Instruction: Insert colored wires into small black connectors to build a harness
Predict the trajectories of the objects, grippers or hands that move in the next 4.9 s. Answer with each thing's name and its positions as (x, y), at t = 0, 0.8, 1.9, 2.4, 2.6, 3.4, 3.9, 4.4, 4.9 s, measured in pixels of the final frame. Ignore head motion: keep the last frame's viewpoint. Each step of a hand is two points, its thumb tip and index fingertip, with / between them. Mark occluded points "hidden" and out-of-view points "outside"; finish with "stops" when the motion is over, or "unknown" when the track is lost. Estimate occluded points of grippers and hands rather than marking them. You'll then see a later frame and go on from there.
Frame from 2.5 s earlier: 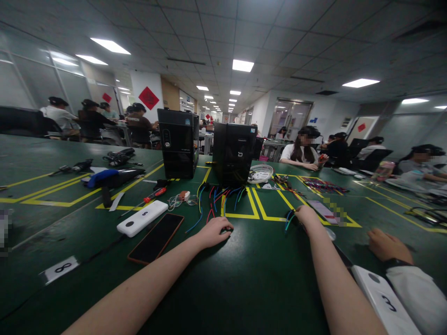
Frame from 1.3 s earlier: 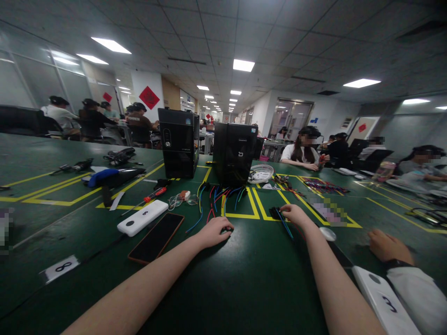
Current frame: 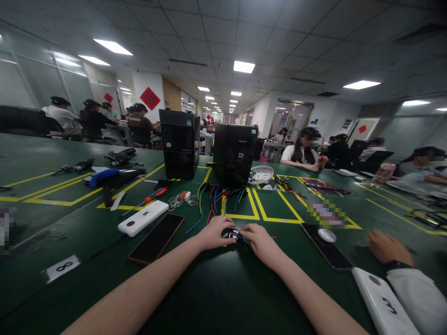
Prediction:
black connector with blue and red wires: (242, 238) (241, 240) (240, 241) (238, 242) (239, 242) (239, 245) stops
right hand: (250, 237)/(237, 233) (244, 233)/(240, 232) (245, 232)/(242, 234) (239, 237)/(235, 228) (241, 235)/(237, 232) (244, 232)/(240, 235) (244, 233)/(241, 235) (238, 241)/(232, 241) (242, 255)/(239, 251)

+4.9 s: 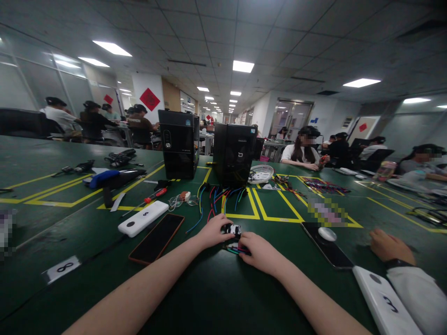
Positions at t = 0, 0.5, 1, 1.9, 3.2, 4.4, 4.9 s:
black connector with blue and red wires: (239, 248) (236, 247) (238, 250) (243, 239) (291, 216) hidden hidden
black connector with green, red and yellow wires: hidden hidden hidden hidden hidden (288, 214) (296, 219)
right hand: (242, 255)/(239, 251) (240, 248)/(237, 250) (243, 253)/(239, 250) (241, 242)/(246, 237) (298, 206)/(300, 208) (290, 213)/(288, 214) (300, 211)/(299, 213)

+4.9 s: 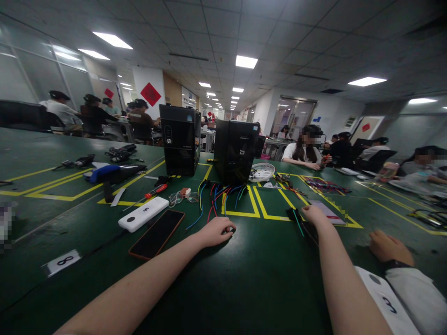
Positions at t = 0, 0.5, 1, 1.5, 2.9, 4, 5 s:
black connector with green, red and yellow wires: (297, 218) (296, 218) (298, 219) (297, 219) (292, 214) (287, 213) (238, 233)
left hand: (233, 234)/(236, 231) (233, 234)/(236, 231) (233, 234)/(236, 231) (233, 234)/(236, 230) (233, 233)/(236, 230) (233, 234)/(236, 231) (229, 225)/(235, 222)
right hand: (301, 209)/(300, 212) (299, 214)/(298, 211) (298, 215)/(296, 218) (305, 210)/(303, 211) (296, 208)/(293, 207) (289, 207)/(286, 207) (236, 235)/(236, 224)

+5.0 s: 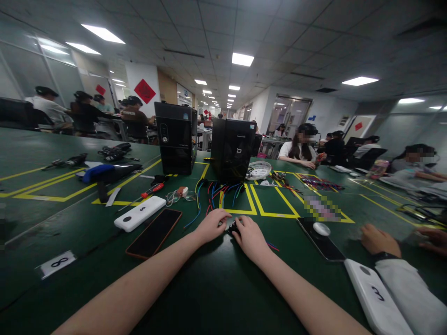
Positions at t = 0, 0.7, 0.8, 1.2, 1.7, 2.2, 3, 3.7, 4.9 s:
black connector with green, red and yellow wires: (236, 230) (237, 230) (236, 230) (235, 231) (234, 235) (237, 238) (236, 239) (237, 242) (230, 239)
left hand: (226, 222)/(233, 219) (233, 235)/(232, 226) (232, 235)/(231, 226) (232, 237)/(230, 228) (231, 232)/(230, 223) (232, 235)/(231, 225) (232, 235)/(231, 225) (233, 237)/(233, 224) (232, 233)/(231, 223)
right hand: (234, 232)/(234, 221) (236, 233)/(233, 230) (235, 232)/(233, 230) (236, 227)/(232, 227) (233, 234)/(231, 229) (241, 227)/(237, 226) (235, 225)/(234, 223) (242, 216)/(240, 217) (238, 243)/(231, 236)

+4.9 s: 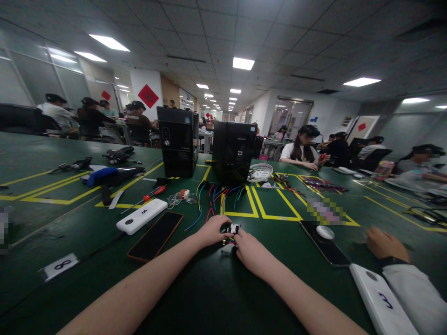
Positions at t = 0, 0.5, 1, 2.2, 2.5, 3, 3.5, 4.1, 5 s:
black connector with green, red and yellow wires: (230, 242) (237, 236) (279, 212) (286, 208) (286, 208) hidden hidden hidden hidden
right hand: (239, 247)/(232, 240) (238, 238)/(239, 231) (280, 210)/(284, 213) (288, 202)/(289, 199) (287, 203)/(287, 199) (285, 203)/(284, 204) (294, 205)/(293, 203) unknown

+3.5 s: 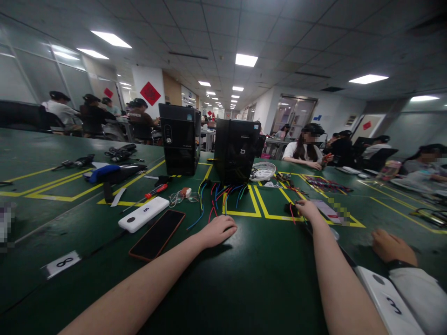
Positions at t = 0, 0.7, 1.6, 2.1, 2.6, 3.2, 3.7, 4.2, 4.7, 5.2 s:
black connector with teal and red wires: (293, 210) hidden (290, 212) (291, 212) (286, 212) (243, 228) (242, 228) (239, 236) (239, 232) (240, 231)
left hand: (237, 229)/(239, 230) (237, 229)/(238, 230) (236, 229)/(238, 230) (236, 229)/(238, 230) (236, 229)/(238, 230) (237, 232)/(239, 230) (237, 233)/(238, 230) (238, 243)/(239, 227) (237, 239)/(235, 229) (237, 237)/(234, 228)

